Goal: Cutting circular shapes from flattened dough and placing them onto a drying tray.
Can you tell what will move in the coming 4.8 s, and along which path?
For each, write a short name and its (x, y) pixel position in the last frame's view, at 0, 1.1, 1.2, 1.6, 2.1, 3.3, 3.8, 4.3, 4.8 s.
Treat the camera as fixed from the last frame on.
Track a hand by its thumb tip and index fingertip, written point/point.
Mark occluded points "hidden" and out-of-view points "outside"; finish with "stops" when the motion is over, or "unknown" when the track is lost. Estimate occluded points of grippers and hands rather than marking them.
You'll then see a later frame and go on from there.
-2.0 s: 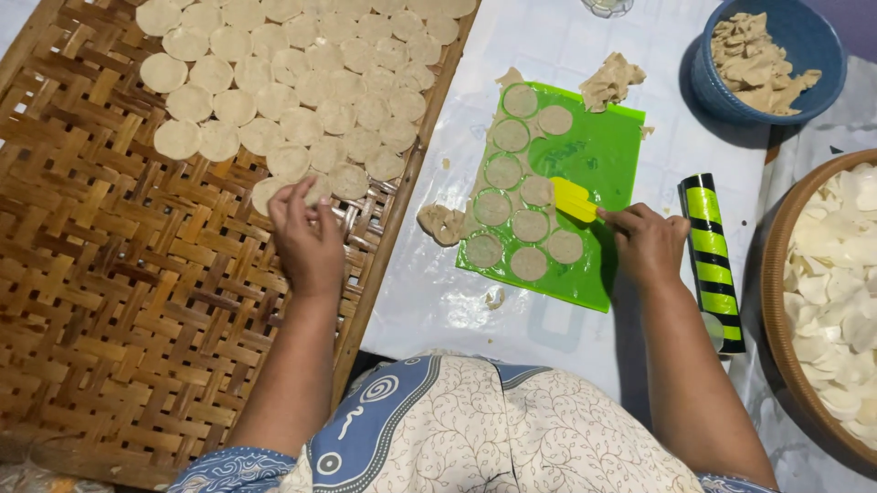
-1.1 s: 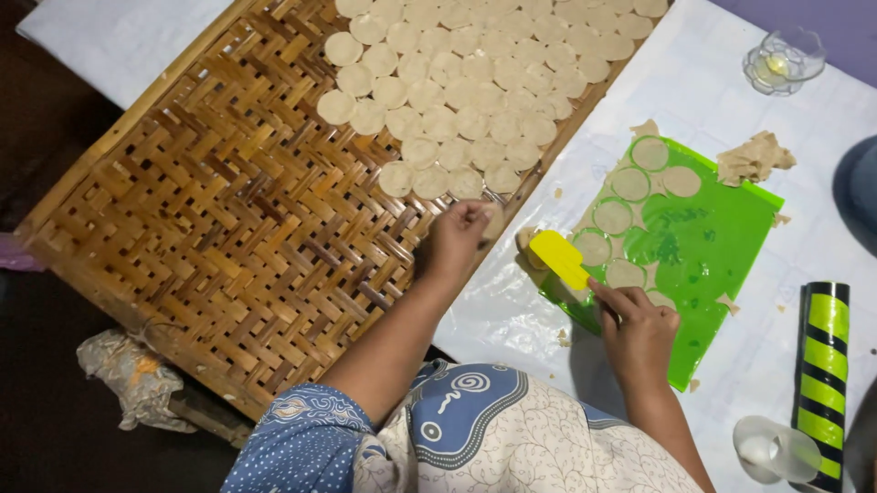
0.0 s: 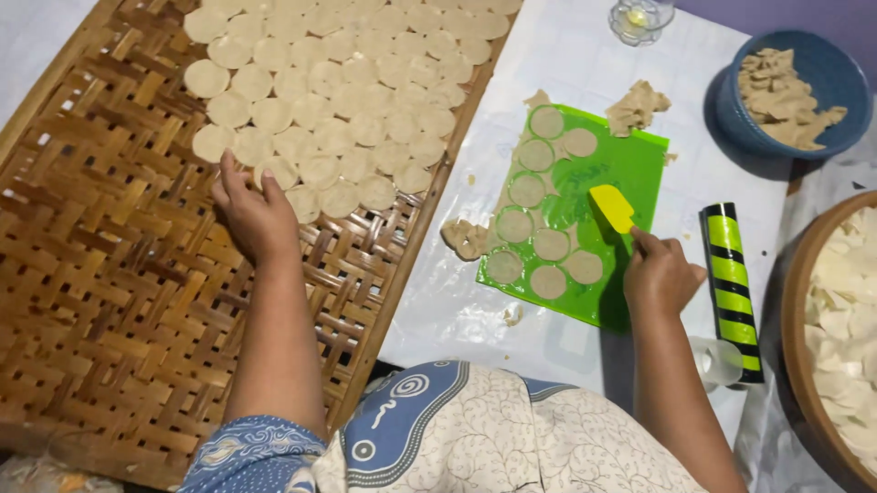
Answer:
yellow spatula: (615, 211) (544, 199) (508, 235) (477, 255) (506, 246) (623, 303) (615, 274) (531, 291) (525, 276)
round dough disc: (580, 142) (517, 170) (473, 217) (440, 240) (408, 216) stops
round dough disc: (584, 267) (584, 267) (584, 267) (584, 267) (584, 267) (584, 267) (589, 252) (492, 277) (368, 230)
left hand: (270, 179)/(232, 154) (423, 217)/(435, 212) (426, 214)/(449, 225) (433, 233)/(429, 226) (400, 213)/(394, 203) (418, 215)/(414, 199) (491, 258)/(499, 249) (481, 269)/(482, 265) (356, 230)/(359, 223)
right hand: (633, 248)/(630, 234) (573, 238)/(565, 222) (548, 268)/(533, 250) (520, 288)/(504, 273) (544, 284)/(533, 265) (662, 339)/(653, 330) (641, 323)/(641, 304) (572, 329)/(559, 311) (564, 314)/(557, 298)

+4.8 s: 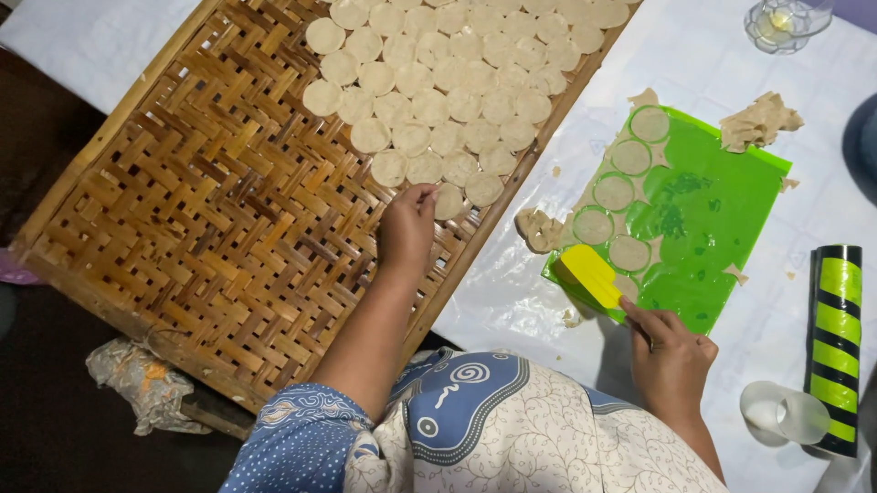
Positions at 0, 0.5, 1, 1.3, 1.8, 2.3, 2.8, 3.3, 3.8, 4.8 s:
yellow spatula: (593, 277) (694, 287) (673, 274) (695, 263) (675, 276) (669, 270) (618, 284) (641, 267) (644, 271) (680, 285)
round dough disc: (629, 252) (629, 252) (629, 252) (629, 252) (629, 252) (629, 252) (577, 260) (536, 235) (367, 162) (355, 161)
small star-shaped dough scrap: (655, 249) (655, 249) (655, 249) (700, 221) (738, 222) stops
left hand: (432, 201)/(435, 194) (411, 188)/(408, 167) (490, 221)/(495, 198) (532, 265)/(541, 248) (527, 261)/(537, 247) (524, 257)/(535, 244) (561, 246)/(563, 260) (533, 239)/(530, 239) (361, 165)/(361, 157) (321, 163)/(310, 159)
right hand: (629, 324)/(624, 306) (726, 343)/(717, 319) (706, 321)/(692, 311) (704, 303)/(708, 289) (710, 327)/(696, 311) (706, 317)/(690, 305) (659, 336)/(656, 320) (678, 321)/(674, 301) (682, 324)/(678, 305) (717, 345)/(710, 320)

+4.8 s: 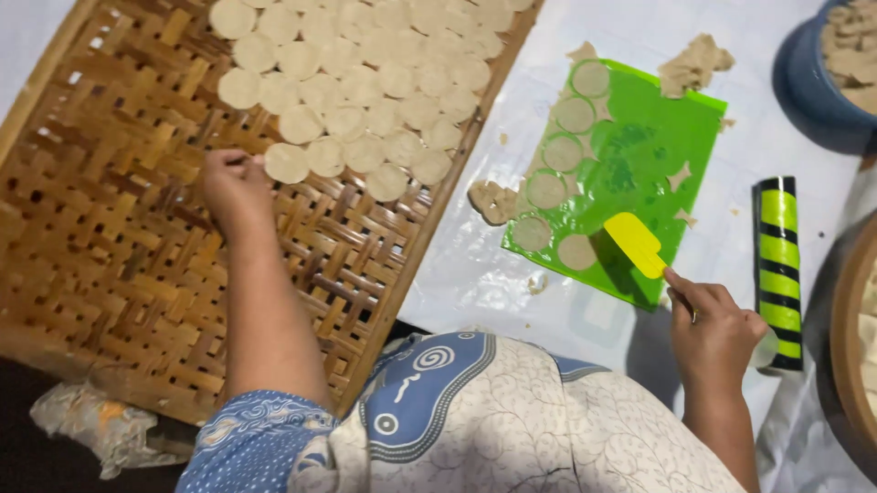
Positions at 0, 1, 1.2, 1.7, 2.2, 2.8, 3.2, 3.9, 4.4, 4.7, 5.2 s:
yellow spatula: (637, 245) (588, 263) (563, 265) (555, 250) (562, 248) (616, 194) (606, 161) (624, 112) (666, 135) (616, 195) (595, 196)
round dough disc: (577, 252) (553, 240) (528, 246) (284, 154) (278, 123) (264, 123) (252, 124) stops
left hand: (256, 163)/(243, 159) (511, 217)/(518, 212) (519, 234)/(526, 239) (318, 154)/(317, 143) (269, 127)/(271, 120) (281, 122)/(250, 92) (435, 195)/(436, 174) (487, 256)/(495, 247) stops
right hand: (676, 299)/(667, 276) (628, 305)/(617, 292) (609, 309)/(597, 291) (597, 296)/(589, 275) (605, 292)/(597, 273) (640, 234)/(635, 221) (628, 203)/(621, 192) (641, 153)/(638, 141) (682, 177)/(679, 172) (659, 238)/(644, 231) (624, 240)/(622, 224)

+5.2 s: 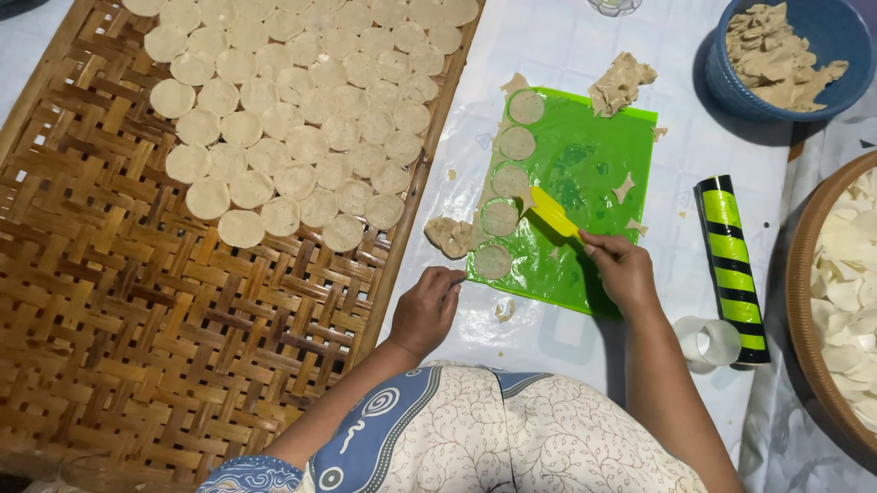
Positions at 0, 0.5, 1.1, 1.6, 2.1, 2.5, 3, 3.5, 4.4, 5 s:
yellow spatula: (554, 214) (615, 129) (562, 141) (559, 134) (550, 134) (557, 120) (489, 190) (488, 205) (584, 161) (570, 156)
round dough disc: (526, 107) (526, 107) (526, 107) (526, 107) (526, 107) (539, 94) (442, 179) (211, 195) (164, 113) (157, 117)
left hand: (456, 287)/(461, 278) (454, 289)/(462, 279) (454, 288)/(464, 280) (453, 287)/(463, 279) (456, 288)/(464, 279) (443, 253)/(453, 243) (428, 170)/(445, 175) (256, 181)/(255, 166) (145, 110)/(138, 116) (154, 133)/(116, 108)
right hand: (587, 252)/(584, 237) (639, 165)/(632, 162) (593, 163)/(581, 157) (595, 151)/(577, 153) (580, 155)/(566, 154) (580, 159)/(571, 144) (539, 215)/(518, 207) (539, 234)/(522, 218) (616, 204)/(608, 187) (607, 185)/(592, 172)

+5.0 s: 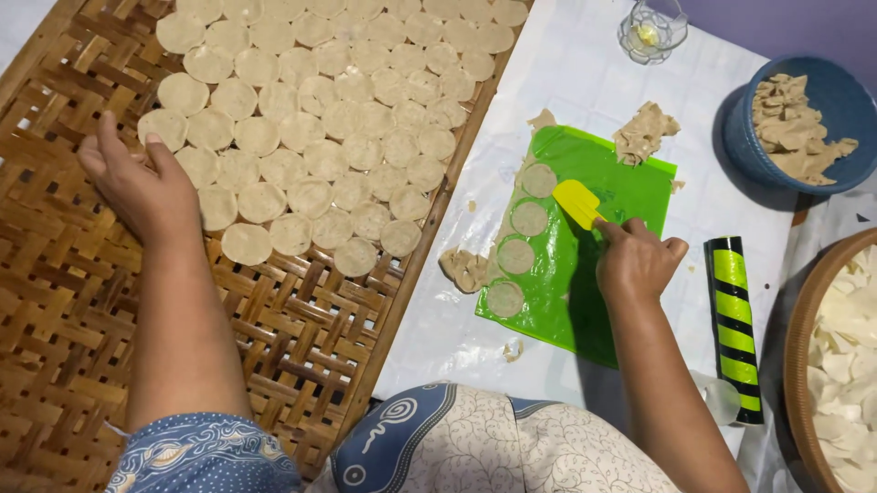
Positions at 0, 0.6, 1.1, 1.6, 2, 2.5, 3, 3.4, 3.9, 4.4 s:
yellow spatula: (580, 205) (574, 200) (560, 197) (483, 252) (504, 251) (535, 244) (581, 249) (562, 240) (557, 236) (528, 237)
round dough disc: (539, 181) (539, 181) (530, 179) (436, 247) (173, 202) (160, 174) (143, 170) stops
round dough disc: (529, 218) (529, 218) (529, 218) (529, 218) (529, 218) (529, 218) (529, 218) (529, 218) (529, 218) (496, 221)
left hand: (148, 143)/(108, 115) (327, 203)/(314, 171) (402, 218)/(409, 196) (435, 231)/(438, 229) (200, 196)/(204, 186) (162, 165)/(163, 159) (126, 160)/(88, 136) (245, 189)/(224, 159) (388, 227)/(380, 195) (429, 220)/(448, 222)
right hand: (614, 238)/(599, 224) (613, 227)/(593, 222) (589, 238)/(584, 220) (531, 287)/(516, 271) (550, 286)/(535, 269) (578, 286)/(566, 269) (617, 285)/(605, 272) (596, 272)/(581, 265) (593, 269)/(574, 259) (565, 280)/(557, 261)

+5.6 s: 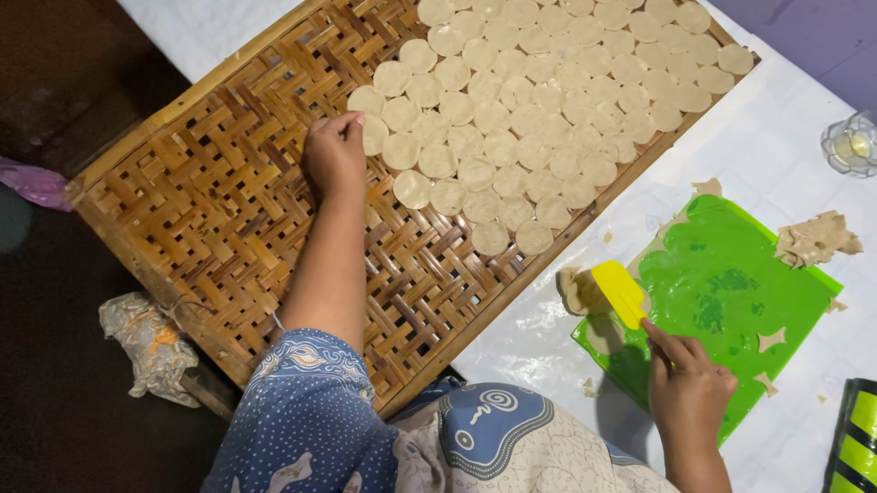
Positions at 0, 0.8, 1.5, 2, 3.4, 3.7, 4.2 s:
yellow spatula: (621, 294) (668, 320) (669, 316) (636, 305) (628, 301) (672, 301) (663, 311)
round dough disc: (633, 286) (633, 286) (633, 286) (618, 278) (349, 66) stops
left hand: (357, 125)/(361, 122) (405, 142)/(401, 115) (536, 241)/(543, 219) (558, 245)/(565, 239) (339, 56)/(343, 54) (332, 62)/(312, 30) (461, 175)/(463, 146)
right hand: (657, 350)/(647, 329) (699, 371)/(680, 357) (703, 368)/(684, 354) (660, 357)/(658, 338) (660, 359)/(655, 335) (699, 363)/(697, 341) (682, 366)/(678, 348)

